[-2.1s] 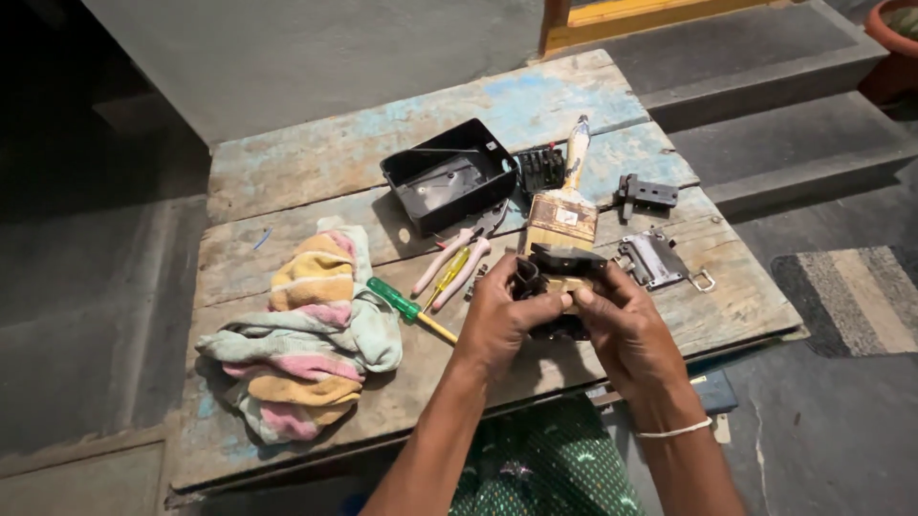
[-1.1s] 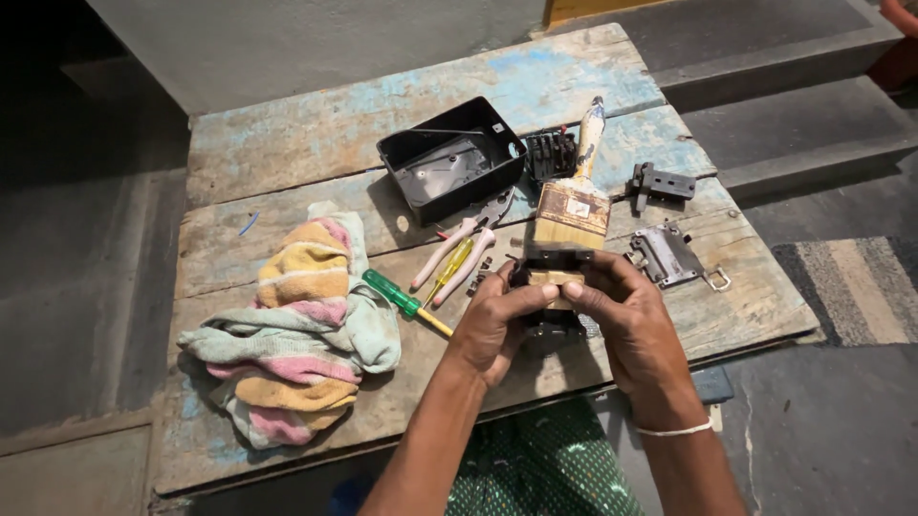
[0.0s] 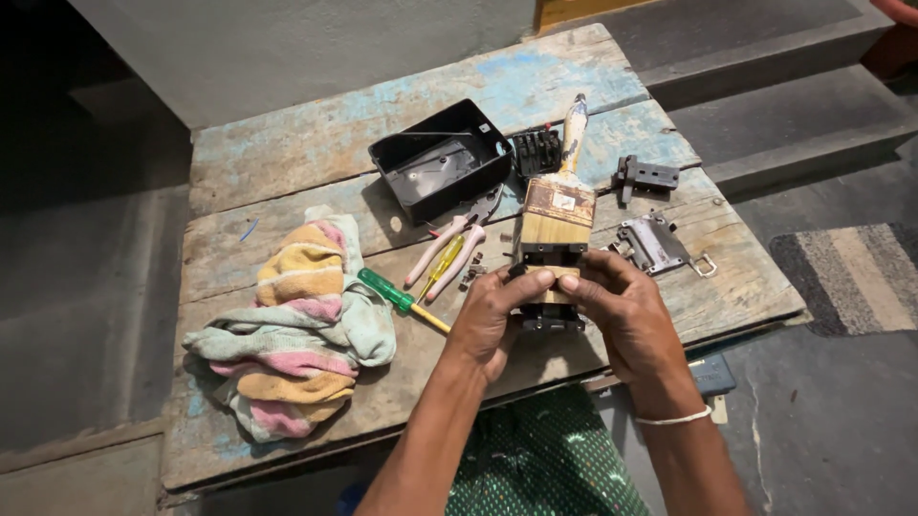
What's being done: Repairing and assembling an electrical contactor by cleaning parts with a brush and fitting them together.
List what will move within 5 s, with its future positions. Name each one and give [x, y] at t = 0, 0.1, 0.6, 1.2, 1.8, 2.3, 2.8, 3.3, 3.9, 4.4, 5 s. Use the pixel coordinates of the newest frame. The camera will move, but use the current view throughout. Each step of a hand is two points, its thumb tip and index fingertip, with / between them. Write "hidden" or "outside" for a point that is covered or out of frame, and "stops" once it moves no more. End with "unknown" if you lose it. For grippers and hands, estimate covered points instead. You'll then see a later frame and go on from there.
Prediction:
black contactor housing with tan coil: [551, 287] [550, 285] [546, 282] [546, 280] [540, 282] [512, 291] [507, 275] stops
E-shaped iron core: hidden hidden hidden hidden [607, 259] [607, 259] [607, 259] [594, 266] [584, 252] [566, 264] [523, 268]
left hand: [546, 278]/[555, 269] [544, 276]/[552, 271] [536, 266]/[547, 272] [526, 266]/[547, 272] [533, 271]/[541, 265] [502, 287]/[517, 273] [494, 270]/[512, 257] [503, 271]/[511, 257] [505, 270]/[507, 247] [502, 272]/[494, 243] [516, 272]/[496, 237]
right hand: [570, 283]/[571, 256] [571, 282]/[570, 257] [563, 278]/[563, 260] [563, 274]/[558, 259] [559, 274]/[551, 261] [529, 285]/[538, 261] [592, 241]/[584, 242] [620, 288]/[602, 242] [595, 238]/[572, 223] [593, 258]/[550, 234] [549, 267]/[535, 235]

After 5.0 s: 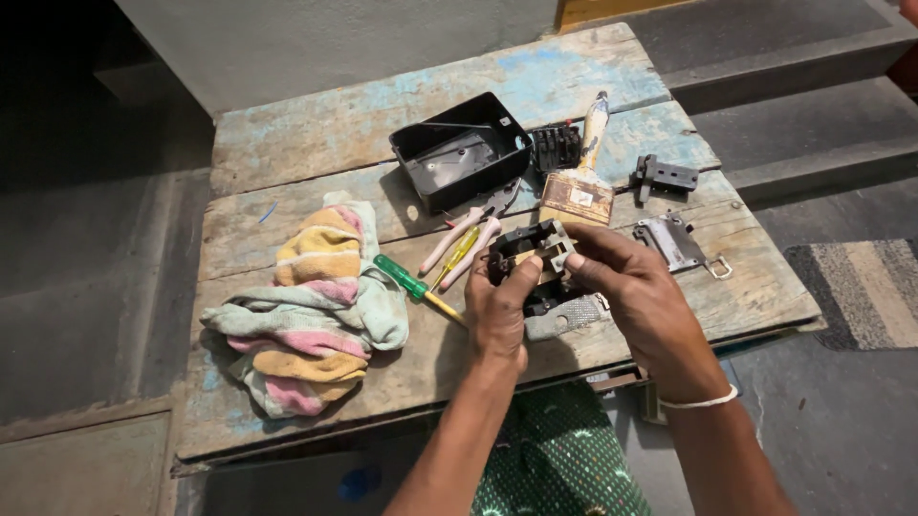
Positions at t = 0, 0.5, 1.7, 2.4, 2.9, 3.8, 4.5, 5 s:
black contactor housing with tan coil: [528, 265] [523, 272] [529, 277] [551, 274] [547, 283] [560, 266] [558, 257] [547, 266]
E-shaped iron core: [558, 251] [548, 252] [548, 265] [558, 266] [559, 277] [568, 276] [570, 274] [559, 277]
left hand: [538, 265]/[517, 230] [533, 267]/[513, 233] [532, 269]/[525, 243] [565, 290]/[550, 241] [561, 309]/[557, 249] [545, 273]/[528, 246] [545, 286]/[538, 257] [537, 289]/[531, 260]
right hand: [571, 260]/[557, 229] [549, 270]/[557, 241] [556, 277]/[560, 238] [571, 277]/[564, 238] [588, 263]/[551, 252] [593, 245]/[582, 248] [586, 255]/[579, 252] [573, 260]/[558, 262]

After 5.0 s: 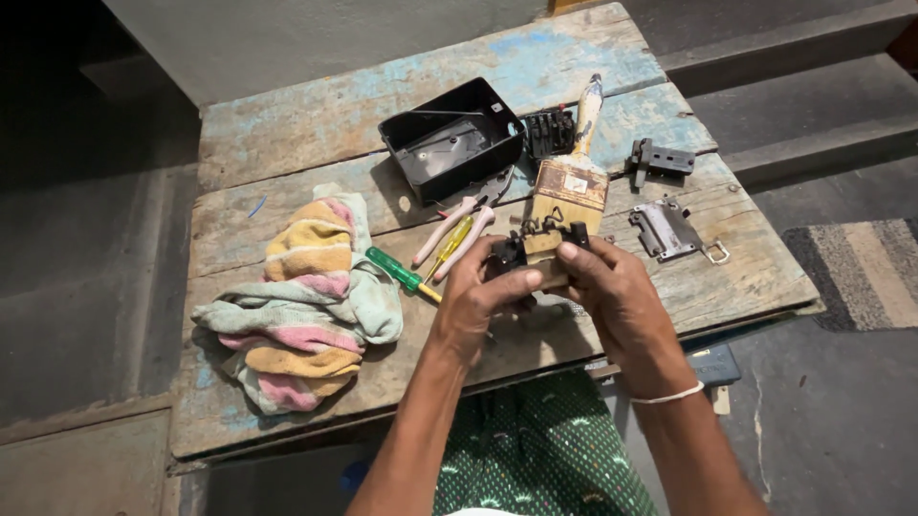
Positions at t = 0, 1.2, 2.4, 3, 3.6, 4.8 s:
black contactor housing with tan coil: [541, 257] [539, 256] [536, 250] [536, 250] [522, 244] [544, 262]
E-shaped iron core: [548, 271] [550, 273] [549, 266] [545, 268] [531, 243] [552, 278]
left hand: [530, 280]/[524, 251] [535, 271]/[524, 246] [534, 272]/[524, 241] [528, 270]/[527, 246] [513, 258]/[506, 239] [538, 285]/[529, 250]
right hand: [567, 250]/[552, 252] [568, 246]/[549, 249] [560, 268]/[546, 244] [575, 244]/[554, 255] [664, 246]/[683, 238] [571, 274]/[557, 259]

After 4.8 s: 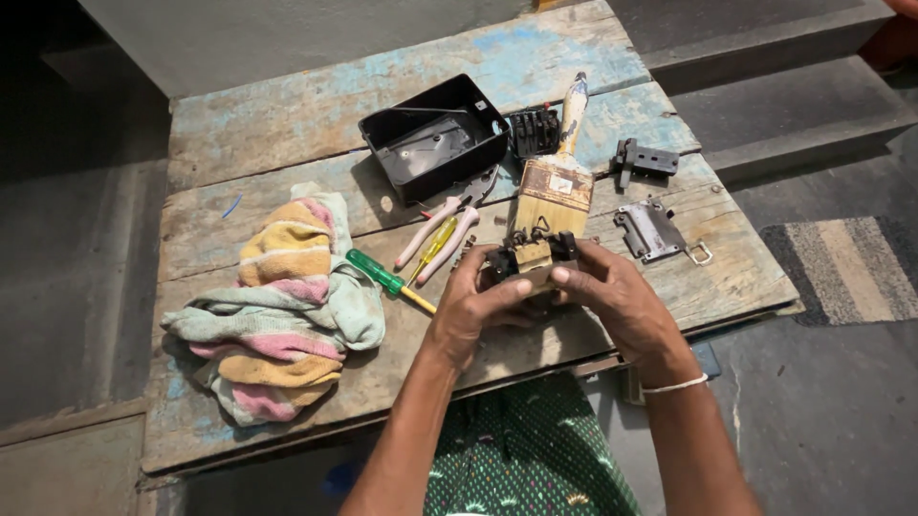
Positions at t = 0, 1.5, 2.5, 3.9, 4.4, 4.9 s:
black contactor housing with tan coil: [531, 262] [466, 240] [487, 239] [500, 258] [506, 262] [507, 267]
E-shaped iron core: [538, 278] [482, 243] [504, 260] [511, 280] [516, 285] [516, 291]
left hand: [524, 286]/[515, 250] [469, 249]/[443, 234] [497, 271]/[458, 221] [502, 291]/[461, 231] [497, 302]/[462, 239] [496, 305]/[459, 239]
right hand: [557, 274]/[543, 259] [555, 233]/[550, 219] [518, 262]/[528, 215] [532, 277]/[541, 240] [536, 286]/[536, 239] [535, 291]/[535, 240]

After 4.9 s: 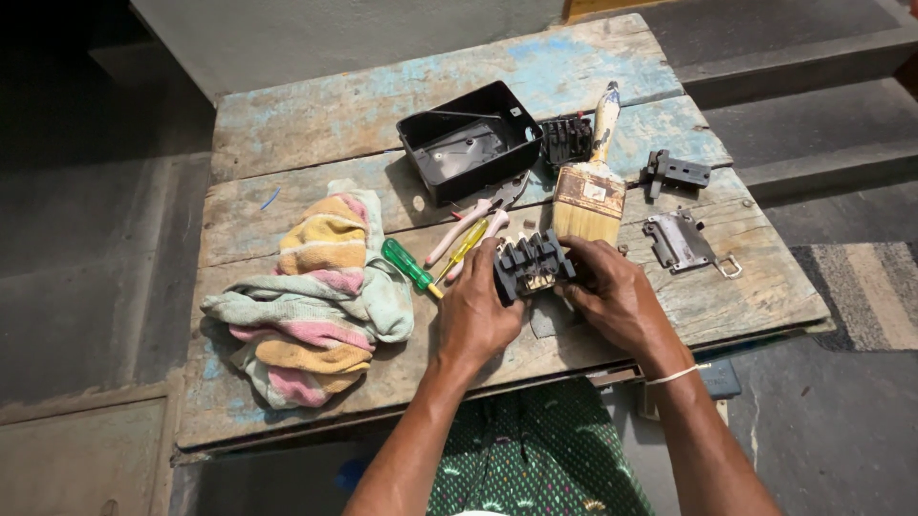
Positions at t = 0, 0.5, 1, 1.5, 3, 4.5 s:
black contactor housing with tan coil: [532, 265] [529, 263] [535, 264] [537, 264] [485, 187] [513, 185]
E-shaped iron core: [541, 290] [538, 288] [547, 279] [547, 270] [497, 185] [521, 179]
left hand: [519, 302]/[487, 236] [527, 303]/[495, 240] [536, 294]/[498, 254] [536, 278]/[516, 275] [469, 199]/[475, 208] [502, 183]/[501, 204]
right hand: [559, 291]/[561, 241] [557, 292]/[562, 247] [572, 271]/[572, 237] [570, 264]/[568, 239] [462, 260]/[468, 247] [571, 232]/[560, 220]

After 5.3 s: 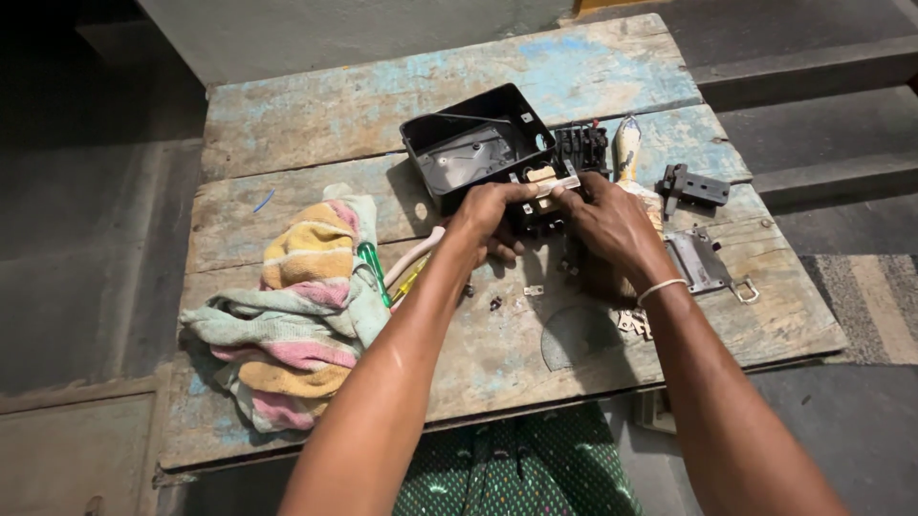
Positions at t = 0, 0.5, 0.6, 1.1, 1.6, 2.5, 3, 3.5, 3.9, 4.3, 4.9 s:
grey metal base plate: [696, 262] [696, 262] [696, 262] [696, 262] [696, 262] [689, 248] [698, 261] [544, 265] [356, 261] [355, 278] [363, 282]
striped pastel cloth: [291, 311] [291, 311] [291, 311] [291, 311] [291, 311] [291, 311] [291, 311] [291, 311] [291, 311] [295, 319] [295, 333]
left hand: [531, 187]/[532, 206] [539, 187]/[529, 202] [536, 183]/[523, 208] [528, 184]/[524, 210] [529, 185]/[522, 217] [625, 268]/[638, 251] [644, 297]/[654, 274] [514, 232]/[556, 228] [322, 235]/[359, 204] [320, 247]/[365, 208] [315, 248]/[373, 213]
right hand: [555, 188]/[580, 179] [558, 185]/[586, 186] [555, 188]/[583, 190] [557, 181]/[577, 183] [562, 180]/[575, 183] [675, 275]/[691, 221] [705, 303]/[686, 230] [531, 316]/[541, 217] [434, 320]/[435, 304] [453, 285]/[439, 279] [421, 315]/[421, 295]

